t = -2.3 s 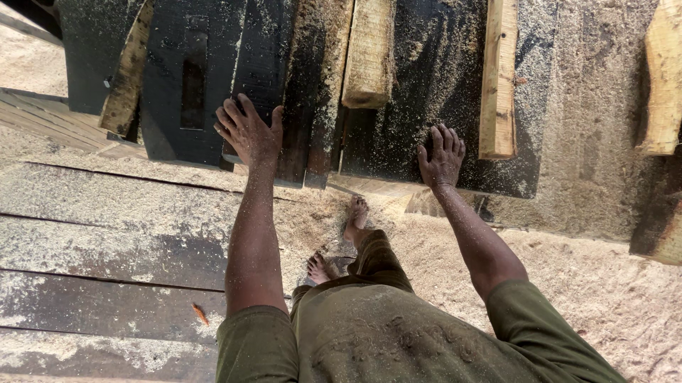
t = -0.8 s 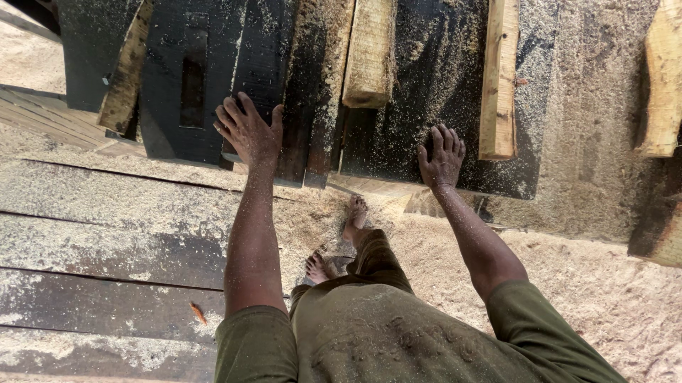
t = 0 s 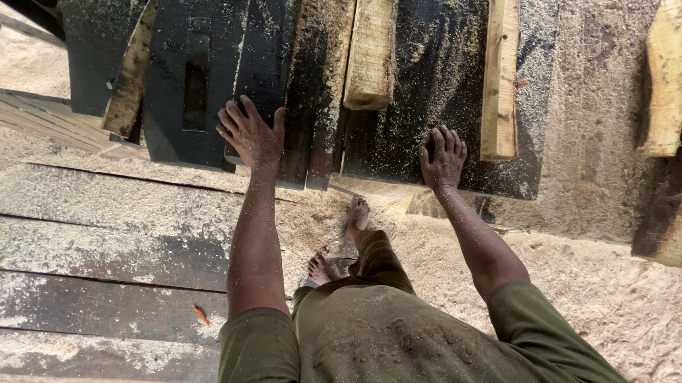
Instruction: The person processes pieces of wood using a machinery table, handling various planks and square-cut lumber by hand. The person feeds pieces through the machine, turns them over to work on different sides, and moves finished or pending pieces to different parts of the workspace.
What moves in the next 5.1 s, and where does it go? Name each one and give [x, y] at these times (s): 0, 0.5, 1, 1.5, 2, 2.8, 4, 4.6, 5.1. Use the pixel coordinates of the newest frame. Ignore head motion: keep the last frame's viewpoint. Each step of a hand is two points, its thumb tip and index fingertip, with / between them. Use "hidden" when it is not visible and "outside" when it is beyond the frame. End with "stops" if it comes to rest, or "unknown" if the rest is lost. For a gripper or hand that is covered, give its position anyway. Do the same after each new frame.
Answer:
thick square-cut lumber: [371, 53] [371, 53] [371, 53] [371, 53] [371, 53] [371, 53] [370, 42] [375, 25] [461, 65]
left hand: [280, 106]/[239, 95] [281, 107]/[240, 95] [280, 107]/[240, 96] [280, 107]/[240, 95] [280, 106]/[239, 95] [280, 108]/[239, 96] [276, 125]/[237, 112] [275, 124]/[236, 114] [271, 121]/[232, 112]
right hand: [421, 144]/[435, 124] [421, 145]/[436, 124] [420, 144]/[435, 124] [421, 145]/[435, 125] [421, 144]/[435, 124] [420, 143]/[433, 124] [392, 93]/[388, 80] [394, 61]/[388, 48] [436, 86]/[463, 47]

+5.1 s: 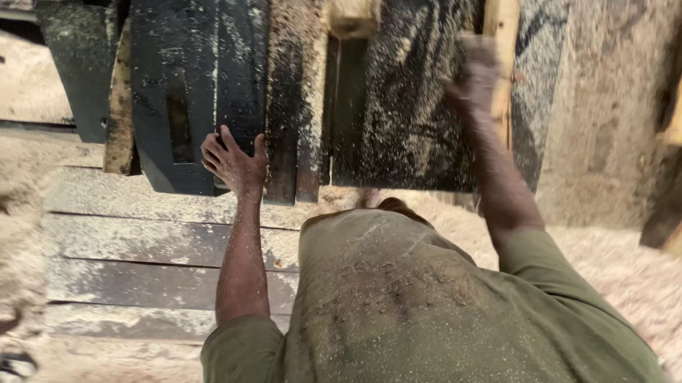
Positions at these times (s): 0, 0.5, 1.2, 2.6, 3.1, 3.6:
thick square-cut lumber: [354, 17] [354, 17] [354, 17] [354, 17] [354, 17] [415, 111]
long narrow wooden plank: [502, 64] [512, 118] [548, 80] [556, 131] [570, 114] [570, 114]
left hand: [260, 131]/[222, 124] [256, 125]/[216, 115] [306, 144]/[279, 132] [410, 192]/[387, 173] [415, 174]/[396, 153] [417, 193]/[397, 169]
right hand: [432, 72]/[457, 29] [498, 167]/[536, 139] [538, 97]/[589, 56] [550, 151]/[587, 123] [504, 89]/[544, 62] [399, 106]/[440, 66]

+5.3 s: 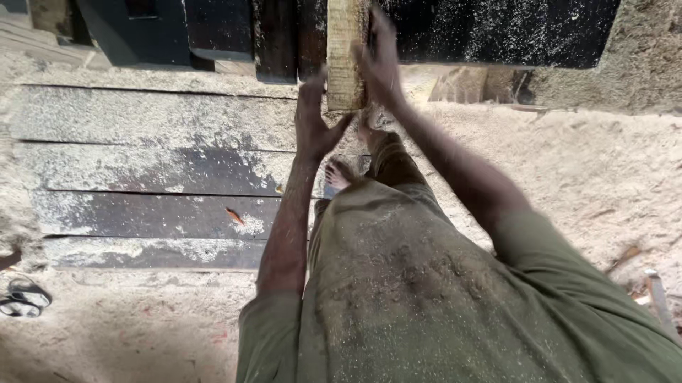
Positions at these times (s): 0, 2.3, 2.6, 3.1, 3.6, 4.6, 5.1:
thick square-cut lumber: [346, 53] outside outside outside hidden hidden hidden
long narrow wooden plank: outside outside outside outside [501, 69] [343, 110] [343, 68]
left hand: [350, 104]/[325, 68] [305, 184]/[294, 185] [310, 188]/[296, 192] [379, 117]/[358, 106] [469, 147]/[441, 123] [340, 178]/[336, 173] [347, 108]/[329, 110]
right hand: [349, 55]/[373, 8] outside outside [511, 6]/outside [404, 165]/[430, 139] [327, 109]/[357, 65] outside

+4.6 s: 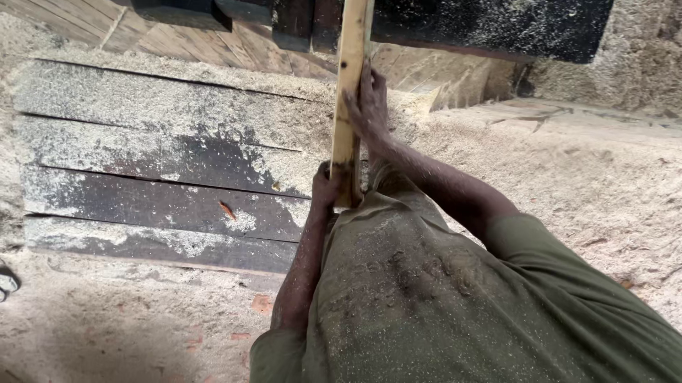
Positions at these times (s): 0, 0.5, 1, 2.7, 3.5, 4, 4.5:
long narrow wooden plank: [350, 96] [354, 50] [354, 45] [432, 61] [351, 33] outside [353, 9]
left hand: [341, 162]/[337, 162] [355, 89]/[336, 95] [352, 127]/[340, 92] [413, 110]/[394, 84] [342, 92]/[331, 81] [349, 22]/[343, 6] [359, 54]/[342, 4]
right hand: [336, 86]/[368, 47] outside [355, 66]/[369, 34] [436, 90]/[458, 69] [331, 31]/outside outside outside

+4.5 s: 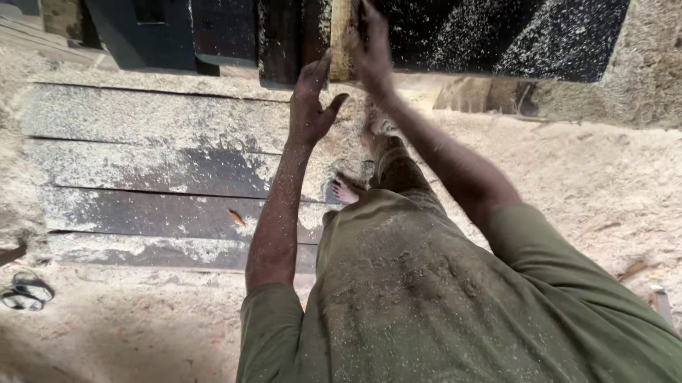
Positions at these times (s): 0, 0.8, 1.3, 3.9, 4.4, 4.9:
thick square-cut lumber: hidden outside [510, 17] outside outside outside
long narrow wooden plank: [342, 38] outside outside outside outside [542, 86]
left hand: [352, 85]/[330, 40] outside [410, 116]/[399, 95] [334, 44]/[343, 17] [330, 96]/[308, 66] [351, 193]/[335, 177]

